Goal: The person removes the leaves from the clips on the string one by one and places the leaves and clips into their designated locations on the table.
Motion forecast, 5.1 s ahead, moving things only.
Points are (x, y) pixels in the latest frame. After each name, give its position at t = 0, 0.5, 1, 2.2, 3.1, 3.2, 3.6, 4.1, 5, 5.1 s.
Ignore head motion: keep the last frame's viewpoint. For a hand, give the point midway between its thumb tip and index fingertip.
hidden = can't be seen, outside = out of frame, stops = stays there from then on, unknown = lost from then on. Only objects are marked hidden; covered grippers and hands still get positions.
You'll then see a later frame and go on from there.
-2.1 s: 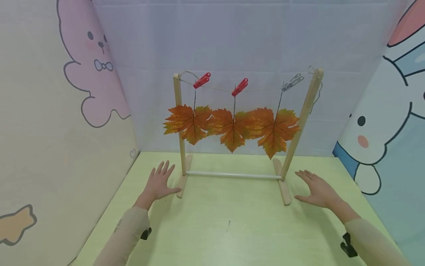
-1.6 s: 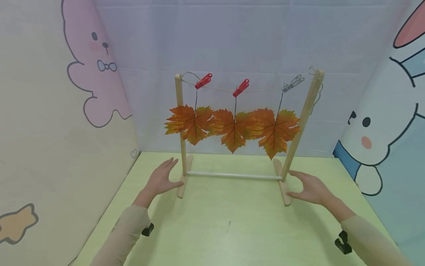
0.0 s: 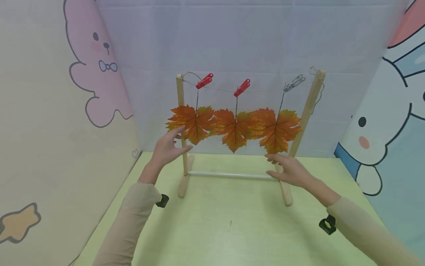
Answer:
left hand: (187, 137) (194, 122) (194, 112) (195, 101) stops
right hand: (265, 165) (261, 160) (257, 155) (248, 146) (233, 121) (231, 119) (219, 106) (213, 95) (210, 79) (210, 79)

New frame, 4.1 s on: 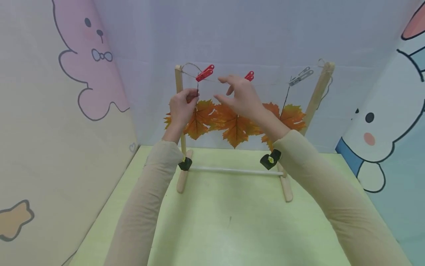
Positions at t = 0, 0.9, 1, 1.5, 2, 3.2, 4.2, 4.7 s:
orange maple leaf: (196, 118) (196, 120) (196, 120) (198, 119) (197, 118) (188, 125) (179, 142) (177, 147)
red clothespin: (205, 72) (205, 72) (205, 72) (205, 73) (205, 74) (211, 74) (229, 101) (236, 114)
left hand: (197, 94) (197, 95) (197, 95) (198, 94) (198, 94) (192, 100) (186, 116) (184, 124)
right hand: (214, 88) (210, 70) (210, 71) (209, 68) (207, 70) (215, 72) (233, 102) (239, 113)

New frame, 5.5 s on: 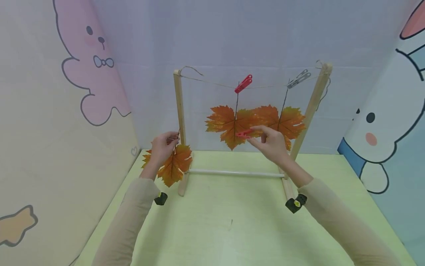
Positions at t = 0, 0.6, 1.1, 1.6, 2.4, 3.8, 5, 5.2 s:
orange maple leaf: (171, 163) (168, 169) (165, 177) (159, 185) (154, 194) (153, 206) stops
red clothespin: (244, 134) (249, 144) (253, 151) (255, 158) (259, 167) (272, 189) (274, 199) (273, 200)
left hand: (178, 137) (173, 145) (172, 152) (166, 158) (162, 167) (162, 181) (161, 186) (162, 187)
right hand: (248, 135) (252, 144) (256, 152) (258, 159) (261, 168) (274, 190) (276, 200) (276, 201)

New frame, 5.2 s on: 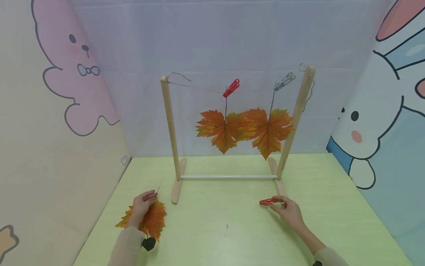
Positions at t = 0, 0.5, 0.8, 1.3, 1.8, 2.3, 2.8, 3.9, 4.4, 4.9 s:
left hand: (154, 195) (154, 198) (154, 198) (154, 196) (154, 194) (152, 192) (157, 186) (172, 176) (176, 167) (184, 159)
right hand: (270, 202) (269, 203) (270, 205) (270, 208) (270, 208) (270, 208) (270, 206) (268, 189) (266, 178) (261, 172)

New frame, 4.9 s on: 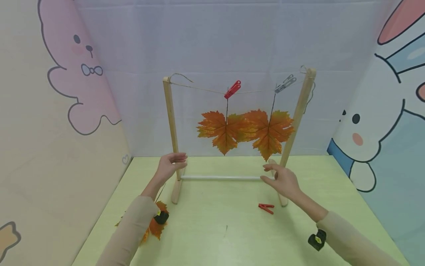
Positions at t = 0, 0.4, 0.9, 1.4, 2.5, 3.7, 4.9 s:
left hand: (185, 159) (189, 155) (195, 145) (204, 137) (218, 114) (230, 109) (228, 110)
right hand: (261, 173) (261, 163) (261, 152) (261, 142) (257, 131) (255, 114) (243, 85)

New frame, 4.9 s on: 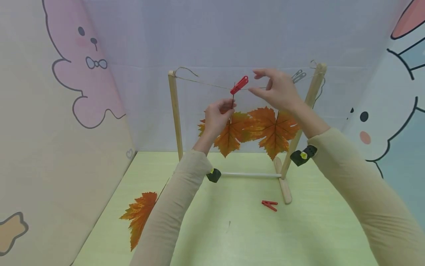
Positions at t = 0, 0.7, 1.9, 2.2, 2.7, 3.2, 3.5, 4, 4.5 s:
orange maple leaf: (229, 132) (232, 132) (232, 132) (231, 133) (226, 137) (221, 141) (217, 144) (213, 149) (209, 154)
red clothespin: (239, 85) (239, 85) (239, 88) (239, 82) (241, 80) (244, 87) (246, 93) (247, 103) (248, 112)
left hand: (234, 105) (235, 106) (235, 108) (234, 110) (231, 114) (225, 118) (221, 120) (217, 125) (215, 130)
right hand: (250, 80) (242, 82) (243, 86) (244, 81) (246, 78) (248, 87) (250, 93) (250, 105) (253, 113)

